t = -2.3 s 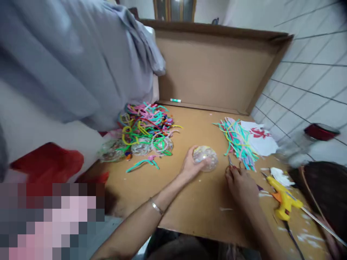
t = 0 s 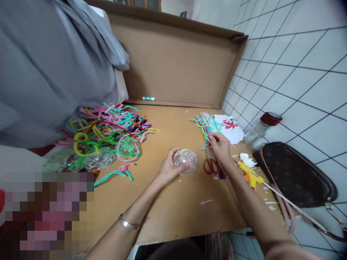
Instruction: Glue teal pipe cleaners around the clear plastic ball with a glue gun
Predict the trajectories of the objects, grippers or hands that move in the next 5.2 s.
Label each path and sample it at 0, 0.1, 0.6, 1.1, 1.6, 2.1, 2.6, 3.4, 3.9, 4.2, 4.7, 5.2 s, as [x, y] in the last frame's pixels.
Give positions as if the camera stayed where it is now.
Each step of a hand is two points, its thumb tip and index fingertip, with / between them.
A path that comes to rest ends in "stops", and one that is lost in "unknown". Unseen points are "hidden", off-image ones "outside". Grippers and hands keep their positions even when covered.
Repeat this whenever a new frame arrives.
clear plastic ball: [185, 162] [186, 162] [187, 165] [187, 166] [188, 168] [185, 169] [188, 165] [183, 167] [179, 155] [179, 152] [184, 158] [184, 160]
yellow pipe cleaner: hidden [203, 130] [200, 124] [207, 143] [181, 123] [181, 136] [198, 112] [204, 148] [191, 133] [193, 146] [191, 138] [187, 139]
bent teal pipe cleaner: hidden hidden [194, 111] [169, 141] [169, 141] [170, 133] [191, 135] stops
left hand: [187, 164]/[179, 150] [188, 165]/[180, 150] [189, 167]/[182, 152] [184, 170]/[185, 150] [184, 175]/[187, 155] [181, 178]/[186, 157] [191, 178]/[187, 154] [188, 174]/[182, 154] [184, 163]/[172, 144] [184, 164]/[169, 145] [187, 168]/[179, 143] [187, 170]/[180, 145]
right hand: [210, 137]/[206, 137] [205, 132]/[202, 132] [203, 120]/[203, 121] [203, 127]/[205, 130] [188, 133]/[187, 132] [168, 144]/[160, 145] [213, 125]/[206, 119] [205, 144]/[205, 130] [193, 148]/[190, 146] [186, 154]/[186, 144] [193, 158]/[187, 145] [190, 159]/[184, 146]

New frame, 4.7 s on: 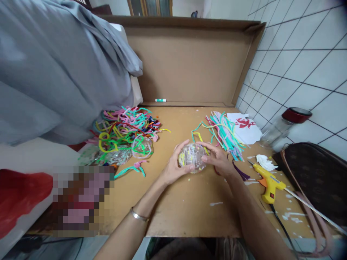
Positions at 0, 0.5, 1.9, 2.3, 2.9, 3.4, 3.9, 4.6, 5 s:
clear plastic ball: [192, 157] [192, 159] [194, 161] [195, 162] [195, 162] [202, 168] [198, 167] [192, 161] [192, 160]
yellow glue gun: [269, 181] [269, 181] [269, 181] [269, 181] [269, 181] [269, 181] [273, 184] [288, 175] [231, 137]
yellow pipe cleaner: [200, 137] [196, 139] [224, 135] [227, 135] [234, 137] stops
left hand: [195, 168]/[188, 142] [195, 170]/[189, 144] [198, 166]/[191, 146] [199, 167]/[192, 147] [201, 171]/[194, 147] [205, 177]/[198, 153] [204, 175]/[196, 152] [196, 165]/[189, 146] [197, 165]/[189, 145]
right hand: [202, 158]/[196, 145] [199, 158]/[193, 146] [235, 145]/[233, 143] unknown

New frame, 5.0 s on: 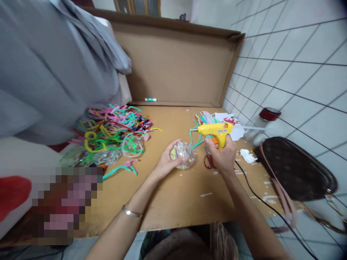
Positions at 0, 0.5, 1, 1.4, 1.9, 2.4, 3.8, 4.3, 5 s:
yellow glue gun: [217, 131] [209, 140] stops
right hand: [207, 141]/[215, 141] [205, 147]/[213, 150] [205, 146]/[212, 149] [204, 147]/[210, 147] [205, 148]/[210, 147] [205, 148]/[211, 147] [206, 148]/[212, 148] [207, 148]/[213, 149] [207, 148]/[214, 151]

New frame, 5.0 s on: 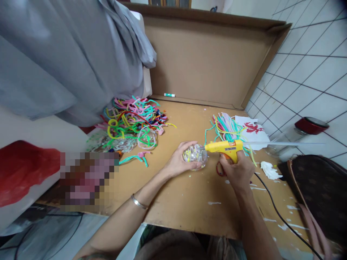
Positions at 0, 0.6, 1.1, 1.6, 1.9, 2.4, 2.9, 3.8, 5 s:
yellow glue gun: [226, 147] [226, 147] [225, 147] [225, 147] [227, 146] [243, 181] [245, 188] stops
long teal pipe cleaner: hidden hidden hidden hidden hidden hidden hidden [231, 145] [215, 146]
left hand: [201, 165]/[197, 143] [201, 167]/[198, 144] [201, 167]/[198, 144] [201, 166]/[198, 144] [201, 165]/[197, 143] [200, 163]/[195, 144] [202, 165]/[197, 147] [202, 164]/[197, 146] [195, 156]/[190, 140]
right hand: [224, 154]/[231, 159] [224, 154]/[230, 157] [224, 154]/[230, 158] [223, 154]/[231, 159] [222, 152]/[230, 157] [240, 187]/[247, 191] [257, 180]/[252, 179] [241, 151]/[240, 150] [212, 149]/[210, 152]

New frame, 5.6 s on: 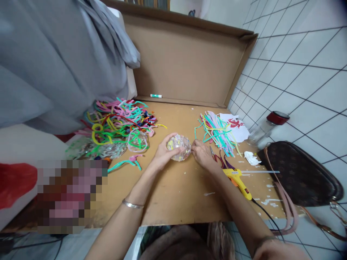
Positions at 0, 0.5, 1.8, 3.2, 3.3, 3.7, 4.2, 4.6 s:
clear plastic ball: [178, 147] [184, 150] [190, 156] [189, 156] [189, 156] [190, 157] stops
long teal pipe cleaner: [204, 142] hidden [206, 188] [207, 193] [207, 193] [210, 193] [209, 194] [207, 194]
left hand: [184, 148]/[177, 135] [189, 154]/[183, 137] [195, 163]/[192, 147] [195, 163]/[194, 147] [195, 162]/[194, 148] [196, 163]/[196, 149] [195, 163]/[196, 149] [197, 173]/[196, 148]

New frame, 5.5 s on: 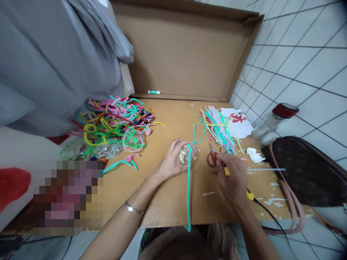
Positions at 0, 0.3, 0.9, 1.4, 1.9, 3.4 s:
yellow glue gun: [229, 173] [235, 175] [237, 175] [237, 175] [237, 175] [234, 172]
long teal pipe cleaner: [189, 188] [183, 187] [194, 190] [194, 153] [193, 153] [126, 148]
left hand: [189, 165]/[189, 144] [190, 162]/[184, 140] [192, 163]/[191, 144] [192, 164]/[193, 145] [193, 166]/[192, 144] [184, 155]/[182, 137]
right hand: [220, 163]/[217, 159] [242, 182]/[245, 176] [196, 164]/[198, 158] [198, 157]/[193, 155] [197, 159]/[193, 159] [234, 177]/[242, 180]

